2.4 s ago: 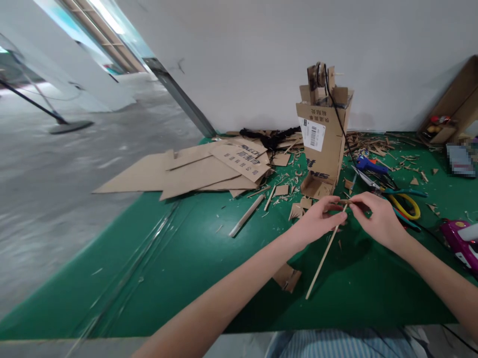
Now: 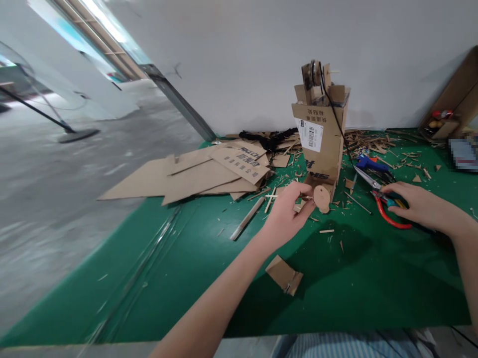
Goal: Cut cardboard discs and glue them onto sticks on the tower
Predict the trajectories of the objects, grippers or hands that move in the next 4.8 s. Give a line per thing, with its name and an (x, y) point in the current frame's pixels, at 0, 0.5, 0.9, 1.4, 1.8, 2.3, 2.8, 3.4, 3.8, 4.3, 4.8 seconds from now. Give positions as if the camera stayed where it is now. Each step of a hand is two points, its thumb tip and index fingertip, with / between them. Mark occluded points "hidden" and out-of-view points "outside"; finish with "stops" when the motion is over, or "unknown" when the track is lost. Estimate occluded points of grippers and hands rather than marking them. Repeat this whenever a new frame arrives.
long wooden stick with cardboard disc: (300, 197) (298, 201) (303, 207) (303, 208) (302, 208) (302, 209) (304, 211) (307, 203) (307, 208) (305, 207) (300, 204)
blue hot glue gun: (371, 164) (371, 164) (371, 164) (371, 164) (371, 164) (371, 164) (371, 164) (381, 157) (383, 146) (417, 130) (401, 153)
teal-handled pliers: (393, 198) (399, 198) (402, 186) (421, 179) (422, 181) (422, 183) stops
left hand: (311, 198)/(310, 200) (318, 203)/(319, 205) (329, 211)/(327, 213) (330, 214)/(329, 216) (332, 215)/(330, 216) (332, 218)/(331, 220) (333, 220)/(332, 223) (317, 205)/(321, 206) (323, 210)/(327, 212) (321, 206)/(324, 208) (317, 203)/(322, 203)
right hand: (391, 204)/(380, 194) (390, 204)/(383, 193) (397, 189)/(394, 181) (409, 177)/(405, 168) (401, 177)/(399, 168) (402, 189)/(398, 190) (388, 178)/(389, 166) (390, 167)/(393, 151) (395, 157)/(402, 138) (399, 143)/(415, 128) (390, 152)/(399, 160)

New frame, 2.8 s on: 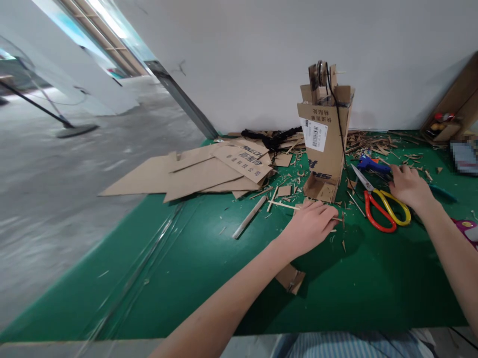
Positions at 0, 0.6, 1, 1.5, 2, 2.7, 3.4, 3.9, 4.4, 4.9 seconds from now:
long wooden stick with cardboard disc: (306, 211) (309, 203) (309, 208) (307, 207) (303, 203) (295, 206) (304, 205) stops
blue hot glue gun: (374, 165) (383, 159) (386, 148) (420, 132) (404, 155) (399, 182) (381, 202) stops
left hand: (335, 220)/(333, 223) (320, 205)/(324, 206) (326, 210)/(330, 212) (323, 206)/(326, 208) (320, 203)/(325, 203) (313, 196)/(317, 195) (319, 200)/(320, 205) stops
right hand: (389, 180)/(390, 167) (391, 169)/(394, 152) (396, 159)/(404, 141) (401, 145)/(417, 131) (392, 153)/(401, 161) (379, 193)/(376, 195) (366, 218)/(364, 225) (365, 219)/(369, 227) (363, 220)/(377, 231) (362, 221)/(376, 230)

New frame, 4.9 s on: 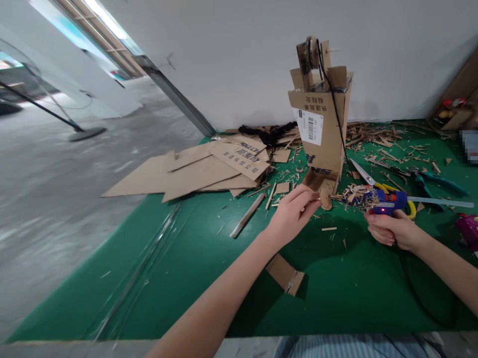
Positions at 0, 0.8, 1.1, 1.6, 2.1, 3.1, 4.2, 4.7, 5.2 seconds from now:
short wooden stick: (329, 229) (329, 229) (329, 229) (329, 229) (329, 229) (327, 229) (346, 207) stops
blue hot glue gun: (382, 200) (382, 200) (382, 200) (384, 198) (405, 166) (407, 178) stops
left hand: (316, 199)/(319, 205) (317, 199)/(318, 205) (316, 198)/(319, 204) (317, 197)/(317, 205) (311, 197)/(313, 195) (312, 204)/(323, 186) (318, 209)/(332, 193) (319, 208)/(331, 195) (321, 209)/(333, 197)
right hand: (365, 218)/(379, 228) (364, 219)/(372, 225) (363, 219)/(374, 225) (365, 214)/(362, 220) (399, 176)/(406, 166) (333, 235)/(332, 230) (344, 207)/(349, 211) (342, 209)/(347, 211) (345, 212)/(346, 216)

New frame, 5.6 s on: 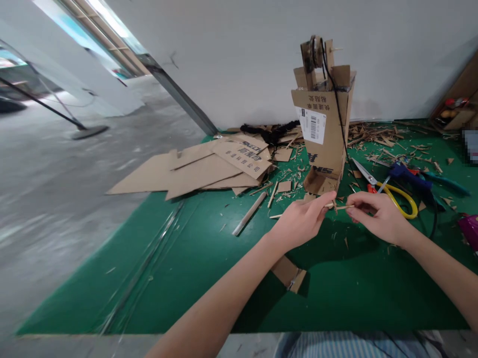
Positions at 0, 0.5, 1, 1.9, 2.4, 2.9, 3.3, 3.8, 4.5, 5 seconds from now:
left hand: (322, 207)/(334, 195) (326, 208)/(335, 195) (324, 208)/(335, 195) (335, 218)/(336, 199) (335, 216)/(342, 199) (336, 215)/(341, 201) (337, 215)/(341, 202) (337, 216)/(340, 203) (337, 216)/(340, 202) (334, 215)/(340, 202)
right hand: (347, 209)/(348, 215) (347, 208)/(349, 215) (349, 207)/(347, 214) (348, 210)/(344, 215) (348, 208)/(344, 212) (345, 208)/(343, 214) (345, 208)/(344, 217) (345, 209)/(351, 221) (344, 207)/(339, 208) (337, 220)/(330, 200)

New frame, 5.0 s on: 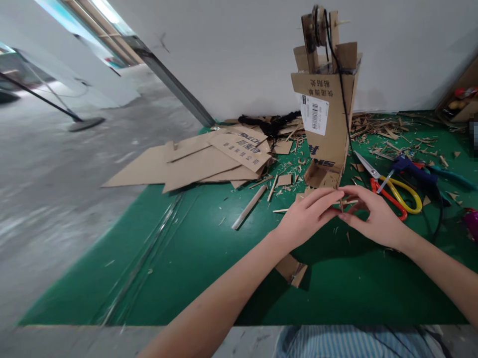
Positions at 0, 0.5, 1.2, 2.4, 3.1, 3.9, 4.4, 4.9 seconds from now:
long wooden stick with cardboard disc: (310, 206) (310, 204) (311, 206) (307, 195) (308, 194) (301, 190) stops
short wooden stick: (350, 202) (351, 202) (352, 202) (343, 182) (341, 207) (330, 171) (316, 172) (321, 174)
blue hot glue gun: (414, 172) (414, 172) (414, 172) (414, 172) (412, 153) (390, 186) (405, 185) hidden
left hand: (336, 209)/(343, 196) (335, 203)/(335, 205) (333, 205)/(335, 204) (325, 195)/(326, 198) (322, 193)/(324, 196) (317, 186)/(318, 187) (306, 185)/(307, 185) (311, 187)/(310, 187)
right hand: (339, 215)/(332, 194) (340, 215)/(335, 195) (341, 216)/(337, 196) (376, 193)/(363, 168) (413, 163)/(415, 152) (372, 203)/(370, 206) (379, 195)/(380, 193) unknown

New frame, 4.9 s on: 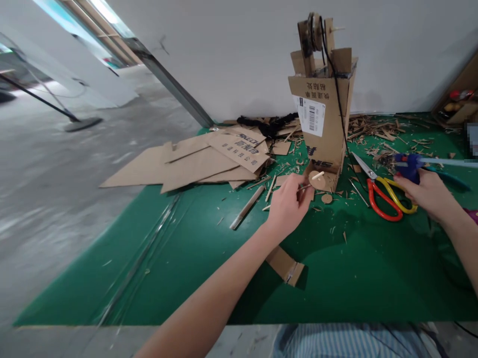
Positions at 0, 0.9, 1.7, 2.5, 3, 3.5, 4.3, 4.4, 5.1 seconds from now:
short wooden stick: (318, 175) (328, 180) (327, 180) (328, 178) (331, 175) (333, 177) (328, 177) (325, 175) (317, 170)
blue hot glue gun: hidden hidden (387, 183) (380, 187) (381, 186) (382, 186) (380, 185) (376, 185) (370, 176)
left hand: (308, 188)/(307, 188) (316, 191)/(315, 193) (313, 190)/(316, 191) (316, 191)/(318, 193) (316, 191)/(319, 193) (317, 191)/(320, 191) (316, 190)/(317, 190) (315, 189)/(316, 189) (307, 183)/(309, 185)

